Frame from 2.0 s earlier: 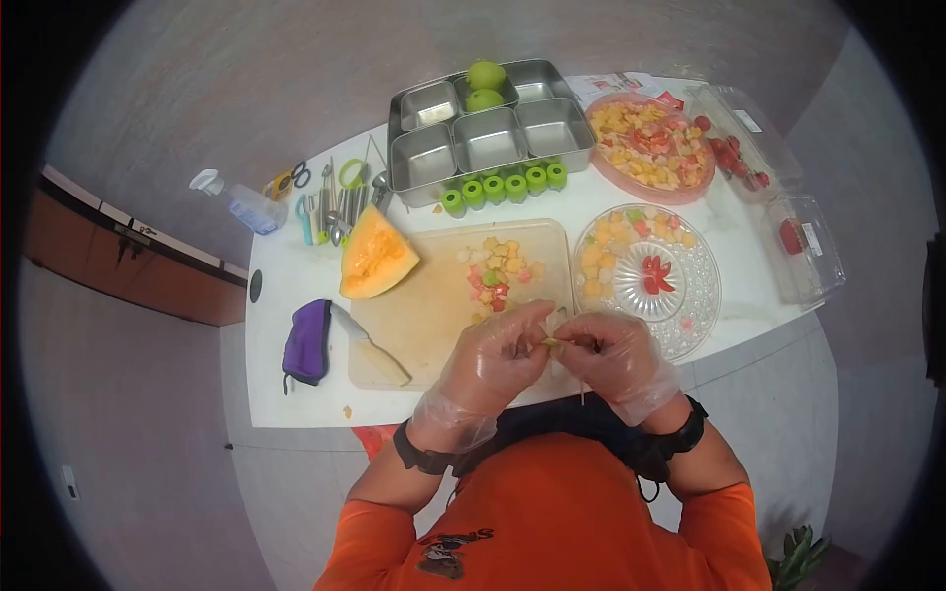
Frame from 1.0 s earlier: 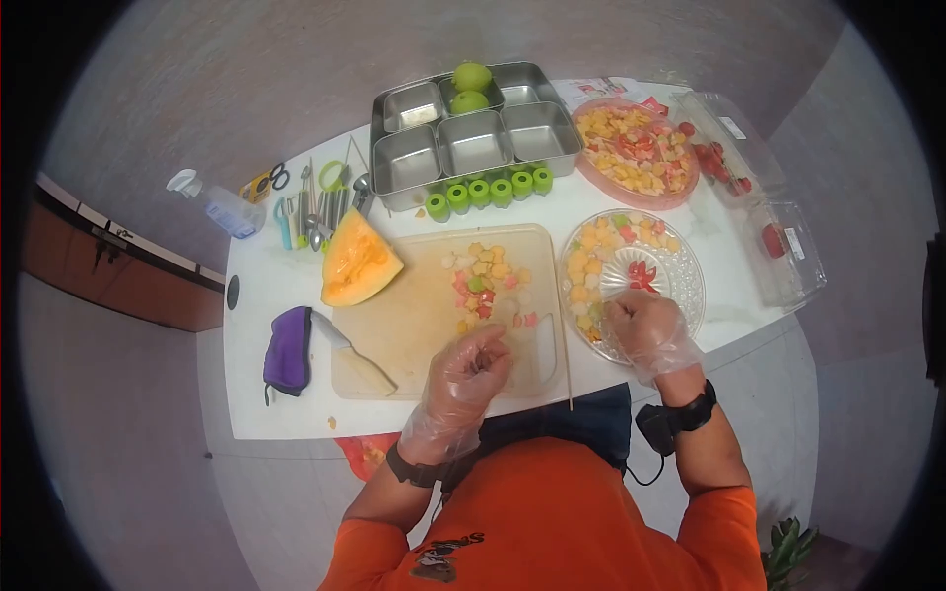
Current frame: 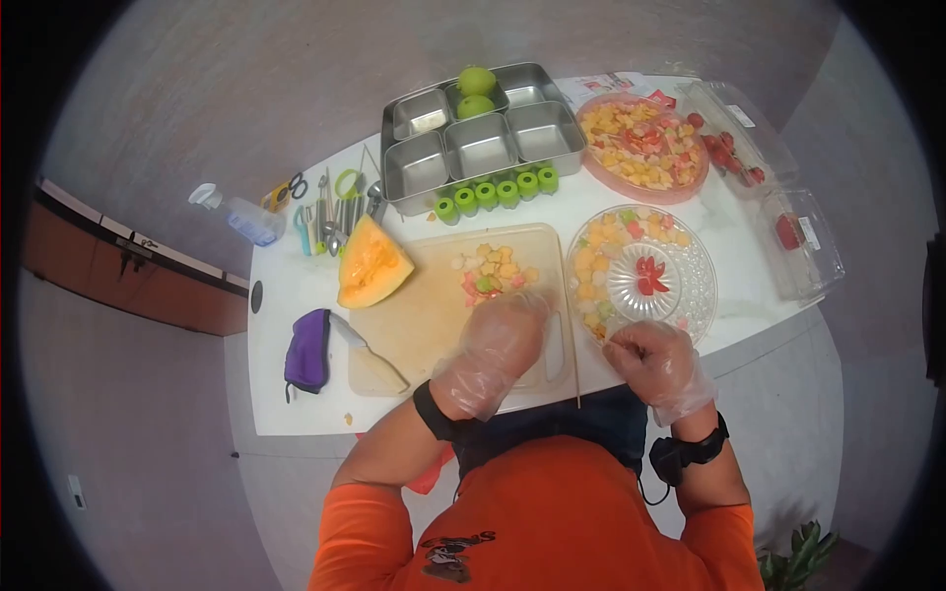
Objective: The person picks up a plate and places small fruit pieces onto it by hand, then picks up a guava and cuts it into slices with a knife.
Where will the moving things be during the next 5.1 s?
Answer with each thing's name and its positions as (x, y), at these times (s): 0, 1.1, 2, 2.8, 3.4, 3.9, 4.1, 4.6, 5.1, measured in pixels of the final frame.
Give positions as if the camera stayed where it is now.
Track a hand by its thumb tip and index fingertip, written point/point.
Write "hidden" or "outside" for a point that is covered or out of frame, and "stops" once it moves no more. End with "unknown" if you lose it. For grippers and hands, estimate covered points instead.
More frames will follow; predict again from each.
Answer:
small yellow melon piece: hidden hidden hidden hidden hidden hidden hidden (561, 325) (619, 328)
left hand: (536, 322)/(543, 303) (521, 370)/(524, 350) (501, 366)/(490, 344) (467, 351)/(459, 337) (468, 357)/(462, 340) (512, 356)/(504, 318) (529, 355)/(528, 320) (522, 347)/(523, 331) (516, 350)/(517, 336)
right hand: (615, 348)/(622, 345) (578, 377)/(586, 368) (615, 326)/(631, 331) (528, 349)/(525, 314) (504, 329)/(520, 327) (525, 339)/(522, 336) (535, 339)/(532, 329) (574, 330)/(578, 333) (620, 332)/(633, 335)

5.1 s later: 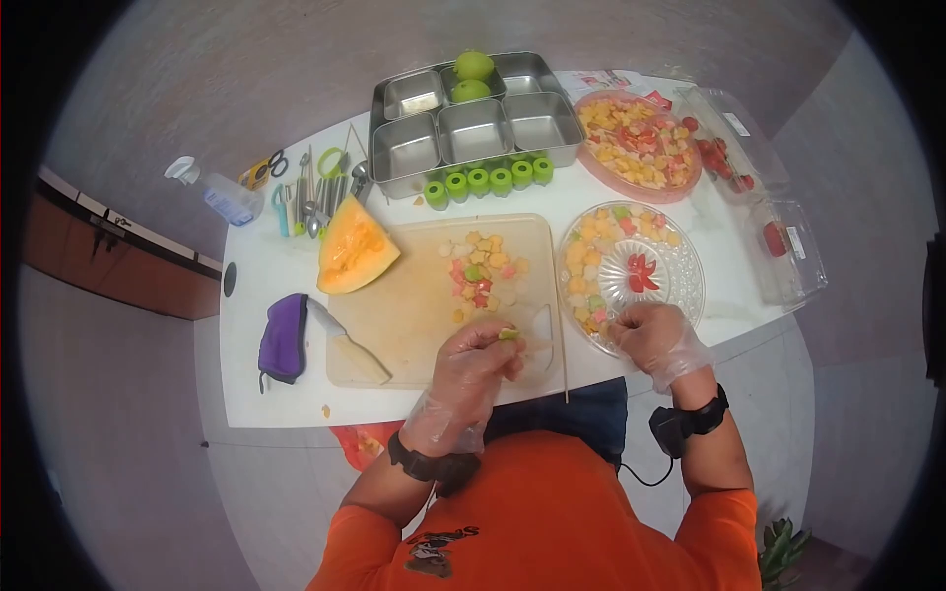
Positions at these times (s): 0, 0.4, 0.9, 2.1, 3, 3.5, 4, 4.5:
green guava piece: (507, 334) (517, 337) (586, 358) hidden (611, 338) stops
left hand: (508, 343)/(509, 328) (517, 346)/(517, 332) (582, 363)/(590, 346) (545, 332)/(574, 320) (540, 327)/(538, 296) (449, 237)/(453, 210) (462, 257)/(484, 236) (486, 271)/(492, 241)
right hand: (612, 328)/(623, 331) (623, 329)/(633, 333) (596, 363)/(598, 351) (593, 363)/(588, 346) (637, 325)/(635, 317) (597, 383)/(599, 383) (594, 386)/(596, 387) (592, 387)/(593, 389)

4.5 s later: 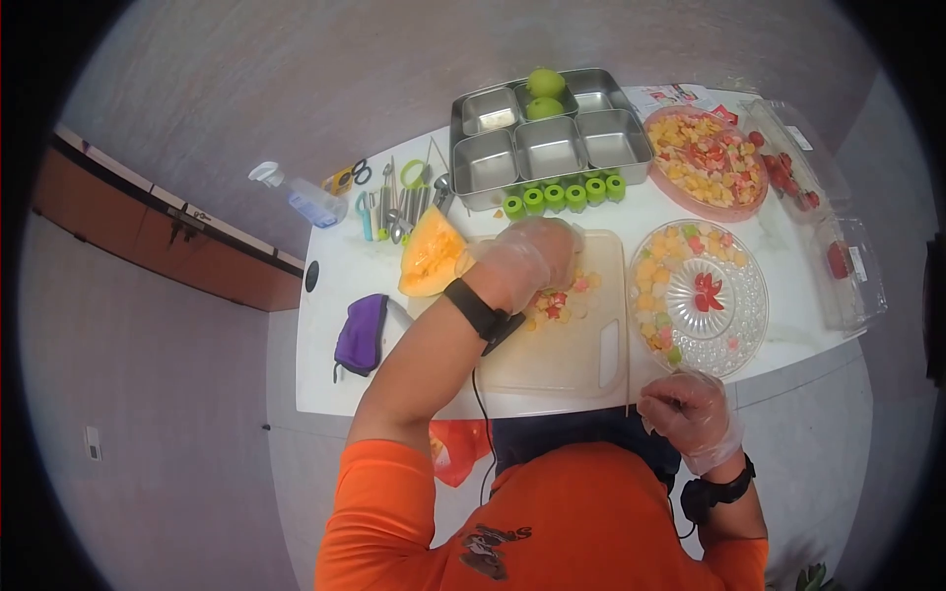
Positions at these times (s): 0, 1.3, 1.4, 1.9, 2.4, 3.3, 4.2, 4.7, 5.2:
small orange melon piece: hidden (606, 359) (611, 362) (738, 291) (734, 258) hidden hidden hidden hidden
left hand: (559, 284)/(566, 256) (588, 365)/(603, 324) (592, 373)/(606, 332) (581, 345)/(584, 311) (559, 329)/(561, 306) (551, 323)/(551, 303) (547, 321)/(548, 302) (546, 320)/(547, 303) (520, 299)/(546, 290)
right hand: (649, 401)/(650, 403) (615, 366)/(617, 352) (617, 369)/(620, 357) (735, 302)/(741, 305) (735, 272)/(743, 268) (728, 251)/(737, 252) (586, 285)/(582, 275) (574, 285)/(580, 276) (546, 307)/(542, 290)

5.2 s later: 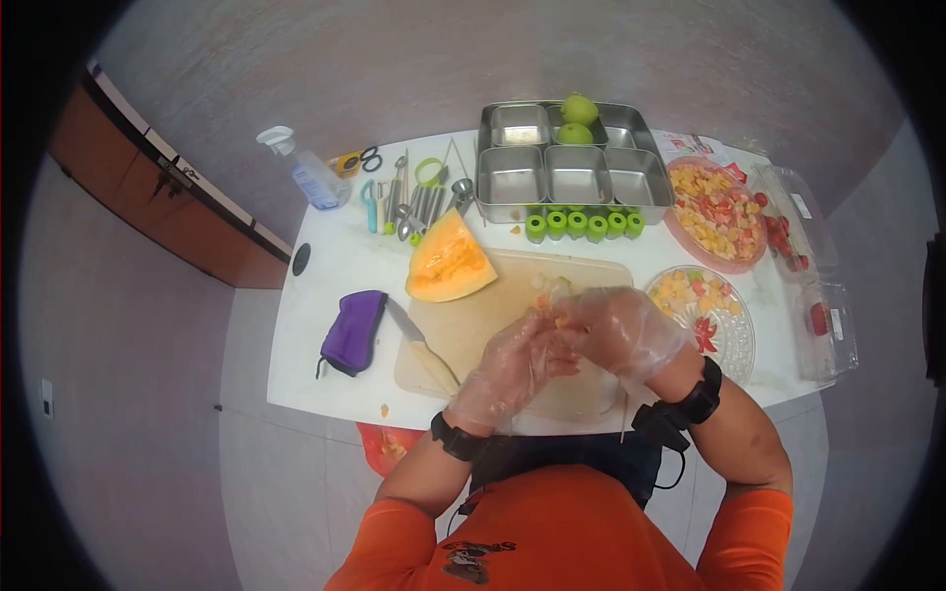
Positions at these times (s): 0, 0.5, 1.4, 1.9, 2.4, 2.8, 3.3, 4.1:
small orange melon piece: (562, 321) (564, 327) (574, 346) (572, 347) (570, 347) (570, 346) (641, 353) (693, 328)
left hand: (546, 320)/(570, 315) (555, 331)/(573, 325) (563, 350)/(568, 325) (559, 351)/(566, 323) (558, 351)/(565, 323) (557, 351)/(564, 324) (624, 357)/(632, 326) (686, 333)/(705, 315)
right hand: (571, 331)/(567, 315) (581, 338)/(575, 325) (708, 314)/(696, 295) (708, 304)/(697, 286) (720, 301)/(711, 284) (712, 289)/(710, 276) (654, 382)/(658, 352) (766, 360)/(767, 355)

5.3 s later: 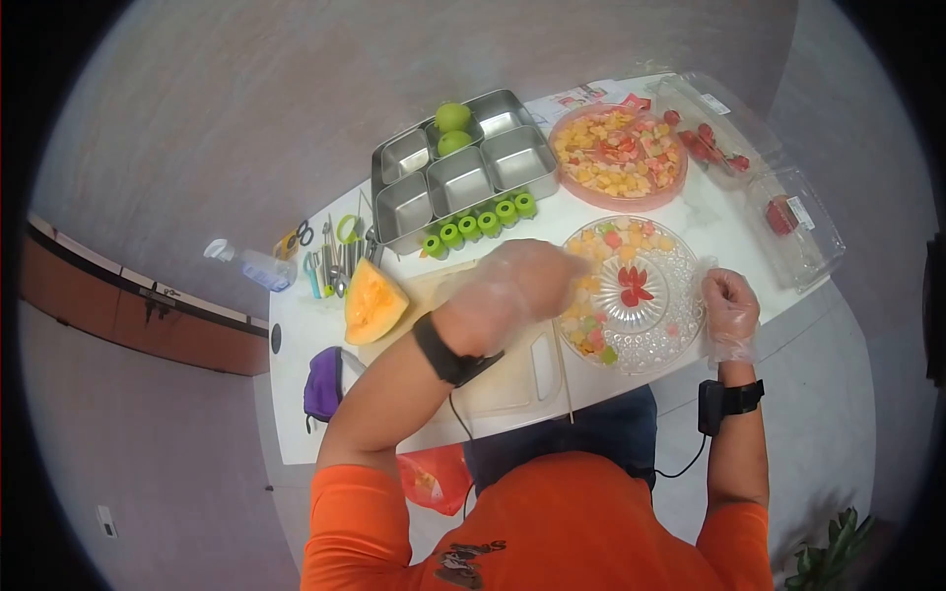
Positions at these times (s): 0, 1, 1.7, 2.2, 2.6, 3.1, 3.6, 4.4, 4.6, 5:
left hand: (564, 289)/(575, 264) (445, 296)/(456, 282) (488, 308)/(481, 301) (561, 288)/(562, 276) (582, 280)/(574, 274) (582, 284)/(568, 279) (580, 297)/(571, 292) (496, 300)/(504, 292) (500, 299)/(509, 295) (507, 306)/(507, 298)

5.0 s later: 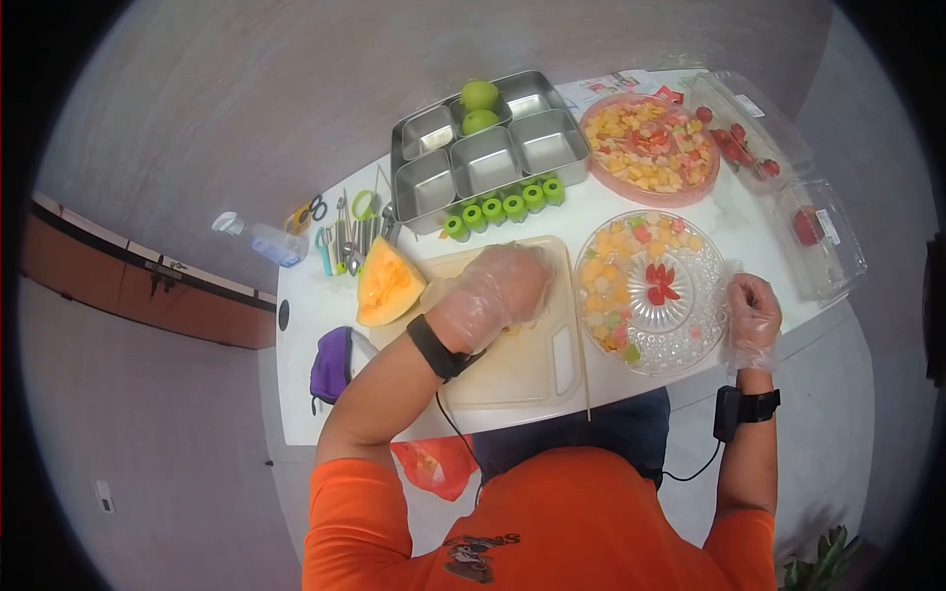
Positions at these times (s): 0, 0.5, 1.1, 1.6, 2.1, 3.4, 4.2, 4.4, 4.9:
left hand: (530, 296)/(530, 287) (534, 294)/(539, 289) (619, 320)/(631, 310) (532, 312)/(534, 284) (447, 314)/(436, 300) (450, 320)/(441, 305) stops
right hand: (734, 286)/(736, 278) (733, 287)/(736, 279) (733, 288)/(736, 280) (734, 289)/(737, 280) (598, 331)/(595, 292) (529, 404)/(529, 390) (652, 339)/(650, 325) (644, 334)/(643, 328) (654, 336)/(659, 331)

